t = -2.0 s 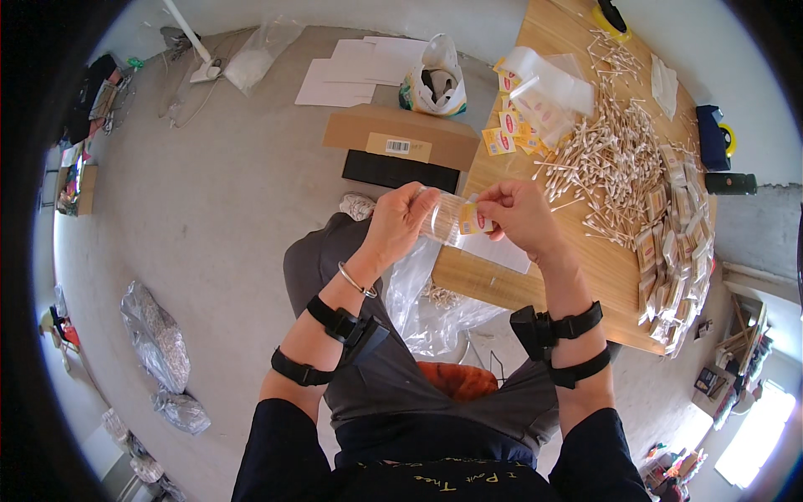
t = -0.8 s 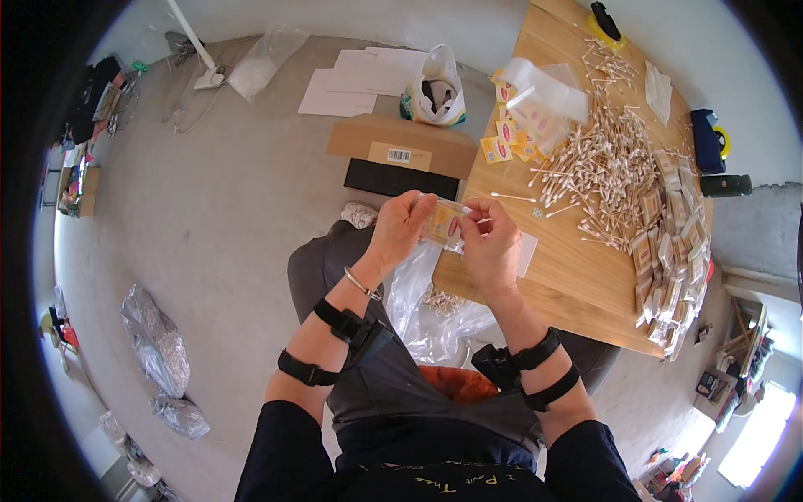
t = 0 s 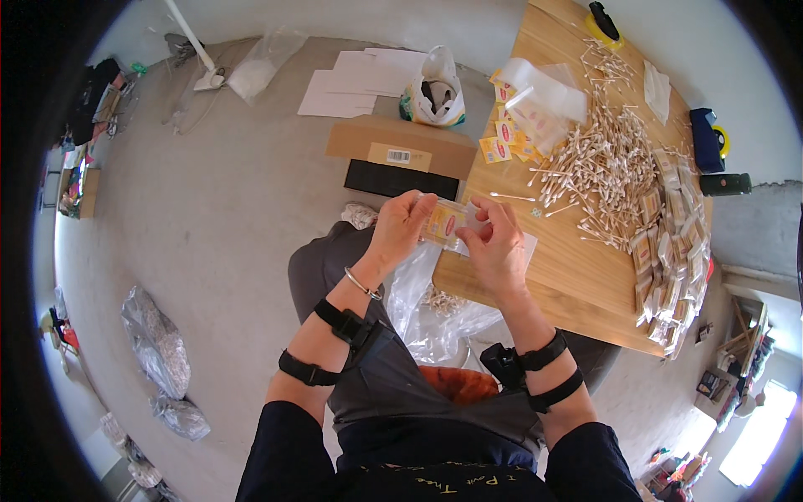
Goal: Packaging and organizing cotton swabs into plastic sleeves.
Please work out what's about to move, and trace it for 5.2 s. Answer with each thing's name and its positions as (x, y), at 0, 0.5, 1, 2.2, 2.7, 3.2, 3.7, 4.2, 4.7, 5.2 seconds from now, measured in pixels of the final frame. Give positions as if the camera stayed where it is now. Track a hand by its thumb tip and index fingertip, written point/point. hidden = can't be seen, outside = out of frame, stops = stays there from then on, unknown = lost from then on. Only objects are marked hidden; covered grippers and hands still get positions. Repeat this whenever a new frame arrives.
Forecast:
clear plastic sleeve with cotton swabs: (443, 222) (435, 221) (426, 217) stops
bunch of wooden cotton swabs: hidden hidden hidden (521, 262) (514, 255) (521, 256) (505, 248) stops
left hand: (433, 195)/(430, 216) (424, 197)/(419, 217) (494, 245)/(503, 234) (503, 268)/(512, 249) (507, 268)/(516, 226) (507, 268)/(516, 230) (485, 250)/(508, 212) (477, 244)/(499, 207) (472, 238)/(485, 193) (490, 248)/(491, 205)
right hand: (461, 234)/(473, 202) (492, 218)/(498, 198) (516, 256)/(514, 244) (551, 232)/(553, 216) (525, 252)/(528, 236) (550, 237)/(548, 228) (487, 274)/(518, 230) (478, 282)/(513, 233) (484, 272)/(516, 225) (489, 283)/(519, 236)

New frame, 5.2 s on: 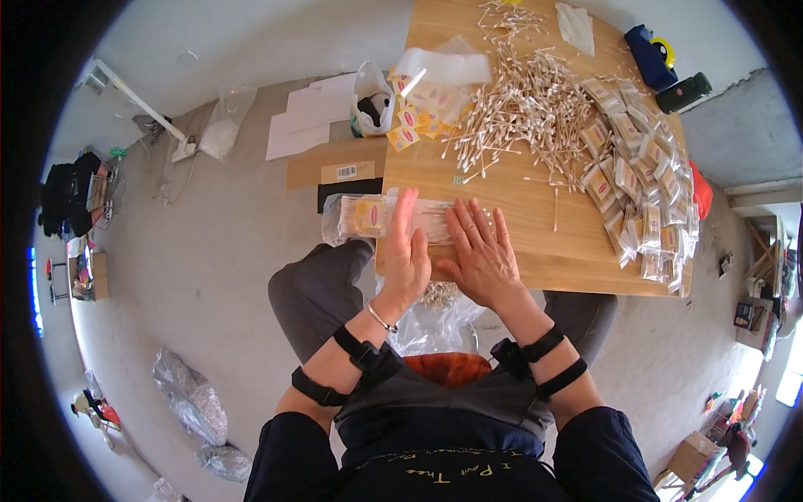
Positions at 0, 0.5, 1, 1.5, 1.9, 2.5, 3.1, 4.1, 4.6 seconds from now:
bunch of wooden cotton swabs: (435, 222) (441, 222) (454, 220) (446, 220) (447, 225) (440, 224) (440, 224) (450, 226) (450, 226)
single cotton swab: hidden hidden hidden hidden hidden hidden hidden (495, 297) (508, 342)
left hand: (421, 228)/(409, 189) (430, 219)/(419, 183) (424, 214)/(417, 181) (413, 205)/(415, 177) (409, 205)/(415, 176) (390, 205)/(400, 177) (399, 203)/(405, 175) (482, 272)/(495, 268) (499, 311)/(513, 297)
right hand: (439, 263)/(454, 209) (445, 251)/(457, 204) (483, 215)/(493, 183) (474, 205)/(472, 179) (470, 209)/(464, 191) (465, 219)/(463, 209) (457, 218)/(457, 212) (480, 295)/(475, 285) (506, 319)/(492, 318)

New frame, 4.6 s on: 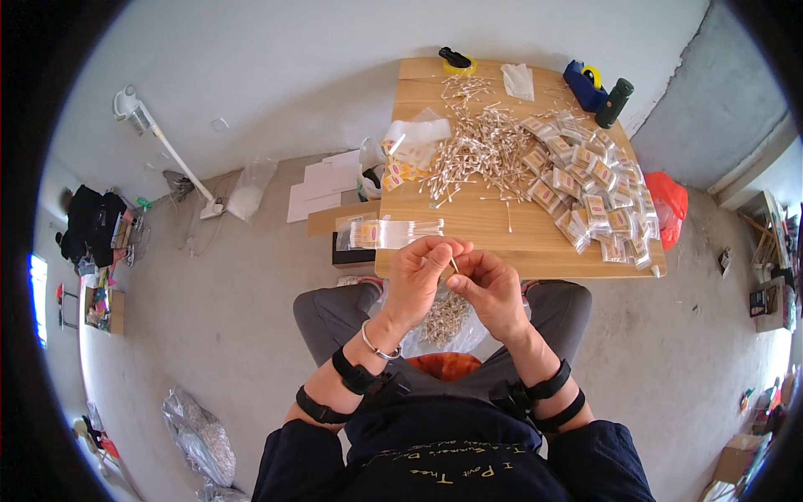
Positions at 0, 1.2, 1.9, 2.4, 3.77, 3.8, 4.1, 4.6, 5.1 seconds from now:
single cotton swab: (453, 265) (428, 269) (423, 255) (423, 255) hidden hidden hidden hidden hidden
left hand: (446, 249)/(460, 248) (392, 257)/(392, 242) (396, 224)/(399, 210) (391, 222)/(399, 207) stops
right hand: (459, 265)/(450, 268) (441, 277)/(445, 271) (444, 235)/(450, 209) (441, 237)/(440, 213) (432, 260)/(434, 252) (432, 259)/(434, 252) (433, 259)/(435, 247) (442, 236)/(444, 212) (438, 228)/(437, 210)

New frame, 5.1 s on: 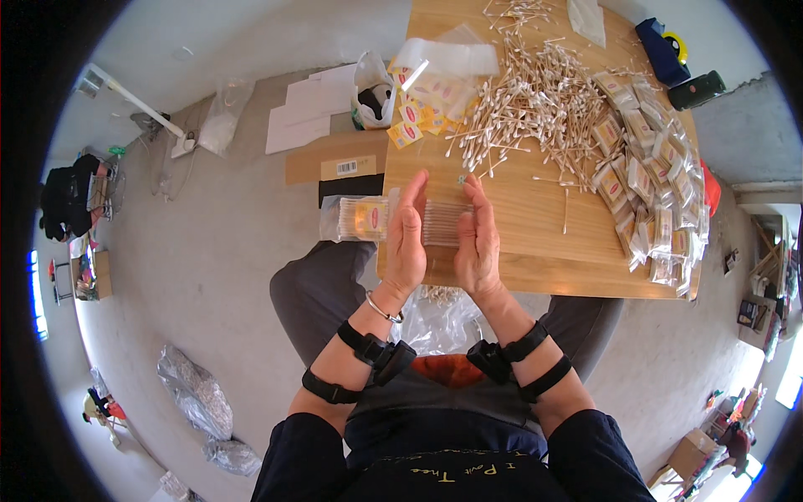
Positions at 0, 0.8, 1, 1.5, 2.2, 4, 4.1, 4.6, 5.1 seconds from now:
left hand: (406, 209)/(421, 172) (428, 245)/(420, 212) (448, 277)/(440, 244) (455, 275)/(443, 237) (461, 270)/(441, 231) (460, 245)/(440, 210) (457, 242)/(439, 207) (441, 241)/(438, 200) (437, 238)/(433, 201)
right hand: (468, 214)/(467, 184) (427, 259)/(460, 201) (436, 256)/(461, 201) (441, 259)/(461, 200) (443, 250)/(461, 201) (440, 248)/(459, 200) (438, 249)/(459, 200) (433, 254)/(458, 201) (428, 262)/(457, 207)

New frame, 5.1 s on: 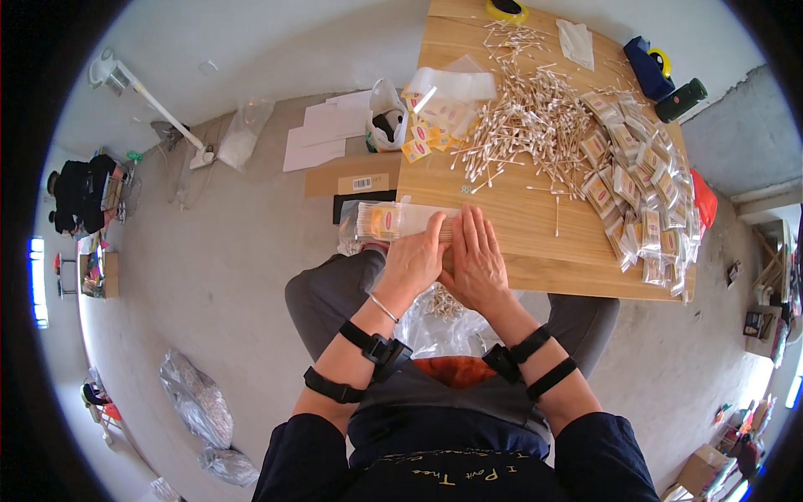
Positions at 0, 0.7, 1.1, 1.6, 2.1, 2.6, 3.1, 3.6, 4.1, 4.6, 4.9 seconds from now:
bunch of wooden cotton swabs: (448, 226) (441, 232) (437, 228) (438, 229) (413, 226) (421, 222) (390, 222) (384, 221) stops
small bunch of cotton swabs: hidden hidden hidden hidden hidden hidden hidden hidden hidden (517, 188) (470, 207)
left hand: (443, 243)/(440, 209) (424, 216)/(428, 192) (418, 216)/(428, 192) (378, 203)/(372, 176) (365, 204)/(370, 186) (336, 206)/(360, 183) unknown
right hand: (435, 265)/(461, 215) (427, 263)/(456, 222) (427, 254)/(453, 216) (425, 259)/(454, 217) (402, 256)/(430, 212) (434, 214)/(462, 185) (416, 209)/(427, 179) (426, 204)/(425, 179) (521, 189)/(548, 164) (512, 204)/(522, 193) (470, 234)/(473, 220)

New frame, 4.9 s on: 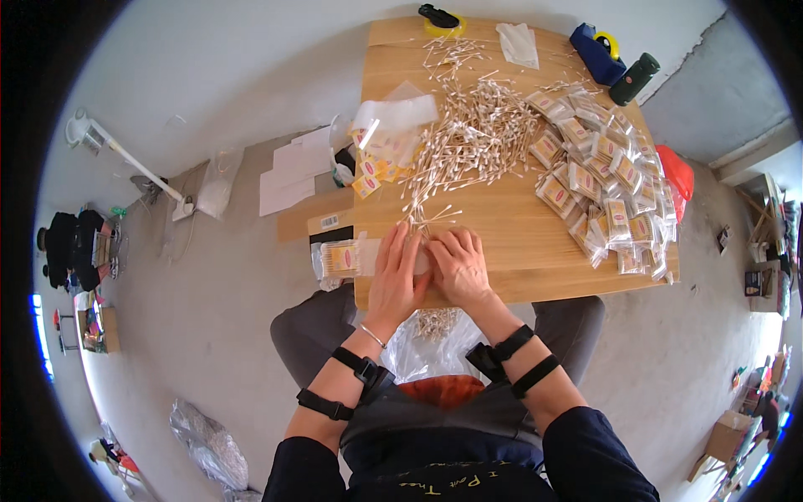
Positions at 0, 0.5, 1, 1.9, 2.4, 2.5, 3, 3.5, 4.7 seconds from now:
small bunch of cotton swabs: (427, 232) (425, 247) (417, 249) (432, 257) (420, 258) (420, 258) (437, 259) (442, 254) (440, 263)
left hand: (426, 271)/(417, 233) (426, 266)/(414, 234) (413, 261)/(406, 234) (422, 269)/(430, 258) (417, 261)/(403, 235) (418, 262)/(408, 235) (423, 264)/(423, 249) (423, 269)/(423, 264) (422, 269)/(426, 254)
right hand: (430, 258)/(431, 244) (475, 229)/(478, 206) (479, 225)/(482, 204) (465, 229)/(465, 221) (431, 246)/(435, 236) (435, 253)/(433, 242) (467, 217)/(467, 201) (475, 247)/(469, 238) (463, 241)/(465, 233)

